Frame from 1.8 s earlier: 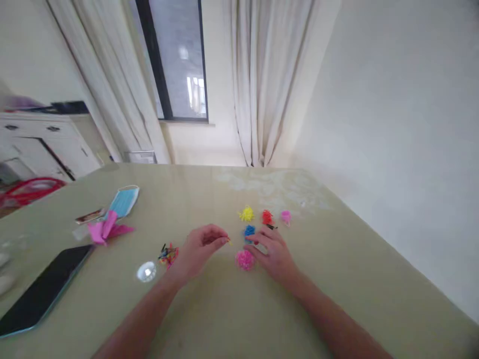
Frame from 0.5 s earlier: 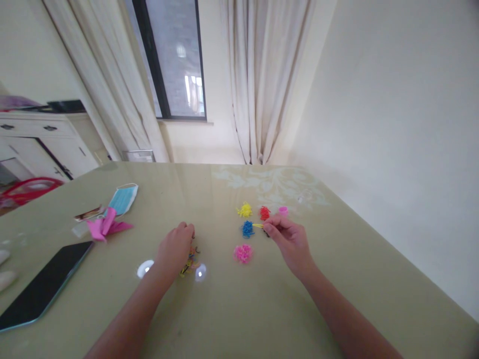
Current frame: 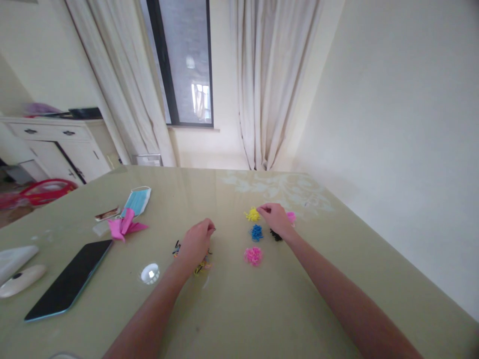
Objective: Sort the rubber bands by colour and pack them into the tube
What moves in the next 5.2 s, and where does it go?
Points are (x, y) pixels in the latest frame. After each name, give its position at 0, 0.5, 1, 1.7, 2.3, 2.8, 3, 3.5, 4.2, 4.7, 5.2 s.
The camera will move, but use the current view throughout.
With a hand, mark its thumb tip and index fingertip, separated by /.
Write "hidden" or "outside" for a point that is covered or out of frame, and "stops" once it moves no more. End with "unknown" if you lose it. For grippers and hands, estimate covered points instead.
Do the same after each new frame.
black rubber band: hidden (240, 234) (244, 243) (280, 220) (279, 226) hidden hidden hidden hidden hidden hidden
black rubber band: hidden hidden hidden hidden hidden (229, 234) (243, 242) (250, 245) (279, 225) (284, 220) (279, 239)
left hand: (210, 229)/(213, 232) (239, 236)/(238, 236) (246, 244)/(242, 244) (204, 249)/(205, 251) (208, 247)/(204, 253) (230, 235)/(227, 238) (241, 245)/(241, 244) (245, 247)/(246, 249) (209, 261)/(209, 263) (214, 243)/(212, 246) (219, 236)/(217, 240)
right hand: (257, 207)/(258, 213) (253, 231)/(252, 230) (245, 242)/(244, 244) (285, 221)/(282, 221) (282, 229)/(282, 233) (281, 229)/(284, 234) (260, 238)/(260, 235) (254, 243)/(254, 245) (281, 225)/(281, 229) (286, 222)/(286, 226) (283, 241)/(282, 245)

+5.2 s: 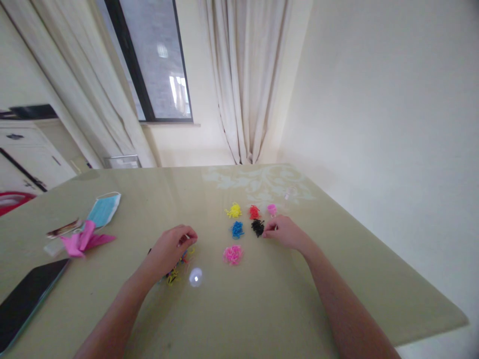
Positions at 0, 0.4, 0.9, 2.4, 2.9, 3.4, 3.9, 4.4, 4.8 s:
pink rubber band: hidden (218, 244) (232, 240) (236, 242) (235, 256) hidden hidden hidden hidden
pink rubber band: hidden hidden hidden hidden (210, 248) (223, 254) (238, 235) stops
left hand: (197, 238)/(196, 242) (217, 243)/(217, 248) (220, 243)/(223, 249) (190, 252)/(189, 257) (211, 244)/(208, 249) (224, 257)/(221, 255) (195, 245)/(194, 245) (194, 246)/(195, 248) (194, 236)/(199, 239)
right hand: (266, 234)/(265, 238) (238, 237)/(240, 236) (236, 238)/(236, 242) (236, 243)/(238, 247) (235, 258)/(241, 262) (225, 255)/(225, 257) (240, 231)/(240, 235) stops

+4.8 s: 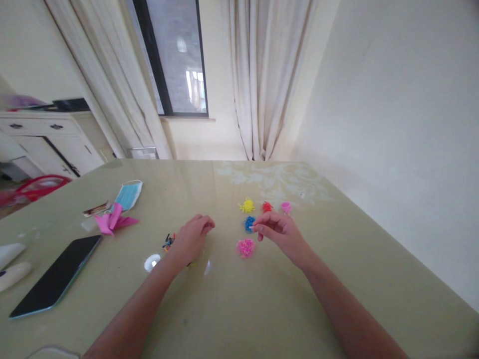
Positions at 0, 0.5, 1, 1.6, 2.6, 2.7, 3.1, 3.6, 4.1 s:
pink rubber band: (251, 229) (242, 242) hidden hidden hidden hidden hidden hidden hidden
yellow rubber band: hidden (220, 230) (231, 240) (240, 240) (251, 203) hidden hidden hidden hidden
blue rubber band: hidden hidden hidden hidden hidden hidden (233, 234) (264, 217) hidden
red rubber band: hidden hidden hidden hidden hidden (219, 232) (229, 240) (230, 239) (230, 235)
left hand: (208, 226)/(213, 230) (218, 228)/(220, 229) (232, 234)/(230, 234) (231, 233)/(231, 233) (218, 224)/(219, 229) (221, 224)/(221, 228) (234, 234)/(233, 233) (233, 236)/(231, 232) (230, 232)/(227, 229)
right hand: (255, 228)/(254, 228) (249, 242)/(242, 244) (242, 242)/(240, 241) (244, 238)/(243, 240) (255, 204)/(251, 206) (255, 209)/(251, 209) (235, 235)/(234, 234) (265, 216)/(264, 222) (258, 217)/(257, 220)

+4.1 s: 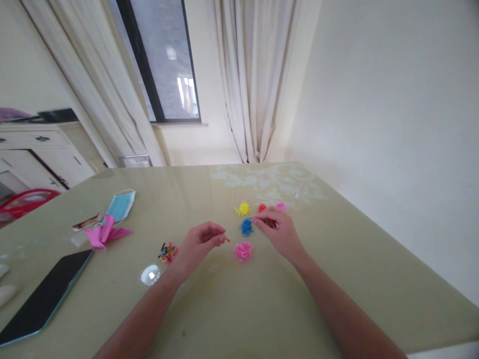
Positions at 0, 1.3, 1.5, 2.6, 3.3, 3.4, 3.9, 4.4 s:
red rubber band: (227, 239) (252, 218) (258, 215) (261, 210) hidden hidden hidden hidden
pink rubber band: hidden hidden hidden (223, 239) (246, 224) (254, 220) (247, 229) (241, 246)
left hand: (227, 236)/(224, 234) (205, 252)/(207, 246) (198, 261)/(201, 258) (225, 239)/(224, 239) (210, 228)/(210, 231) (201, 229)/(201, 231) (199, 244)/(200, 247) (214, 228)/(212, 228)
right hand: (253, 219)/(253, 222) (256, 217)/(255, 222) (264, 213)/(262, 218) (261, 208)/(260, 212) (251, 226)/(247, 225) (258, 222)/(255, 221) (251, 231)/(249, 232) (242, 248)/(239, 247)

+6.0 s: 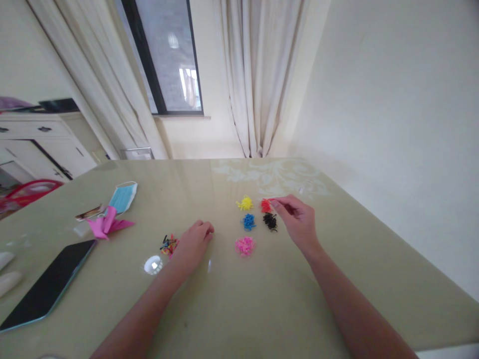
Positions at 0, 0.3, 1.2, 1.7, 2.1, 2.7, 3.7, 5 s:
red rubber band: hidden hidden (228, 239) (229, 239) (256, 209) (273, 199) (269, 201) hidden
left hand: (208, 234)/(212, 236) (209, 234)/(215, 236) (232, 229)/(230, 233) (234, 233)/(233, 237) (217, 235)/(216, 235) (197, 248)/(199, 247) (208, 226)/(210, 226) (207, 234)/(209, 238)
right hand: (274, 202)/(269, 203) (268, 203)/(266, 207) (231, 242)/(232, 233) (235, 241)/(228, 237) (259, 214)/(257, 211) (277, 204)/(280, 199) (270, 202)/(266, 200) (265, 211)/(263, 216)

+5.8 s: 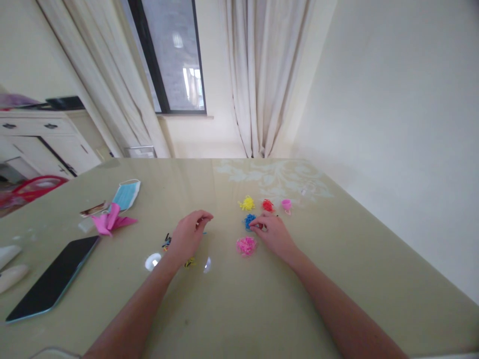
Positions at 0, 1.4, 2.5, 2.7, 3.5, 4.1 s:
blue rubber band: hidden hidden (224, 230) (232, 235) (268, 206) (252, 221)
left hand: (208, 218)/(212, 219) (206, 233)/(210, 231) (228, 223)/(226, 226) (233, 227)/(230, 229) (189, 232)/(188, 236) (183, 234)/(188, 235)
right hand: (252, 227)/(248, 227) (264, 213)/(263, 214) (251, 214)/(250, 216) (238, 238)/(240, 230) (273, 208)/(273, 210) (252, 220)/(252, 219)

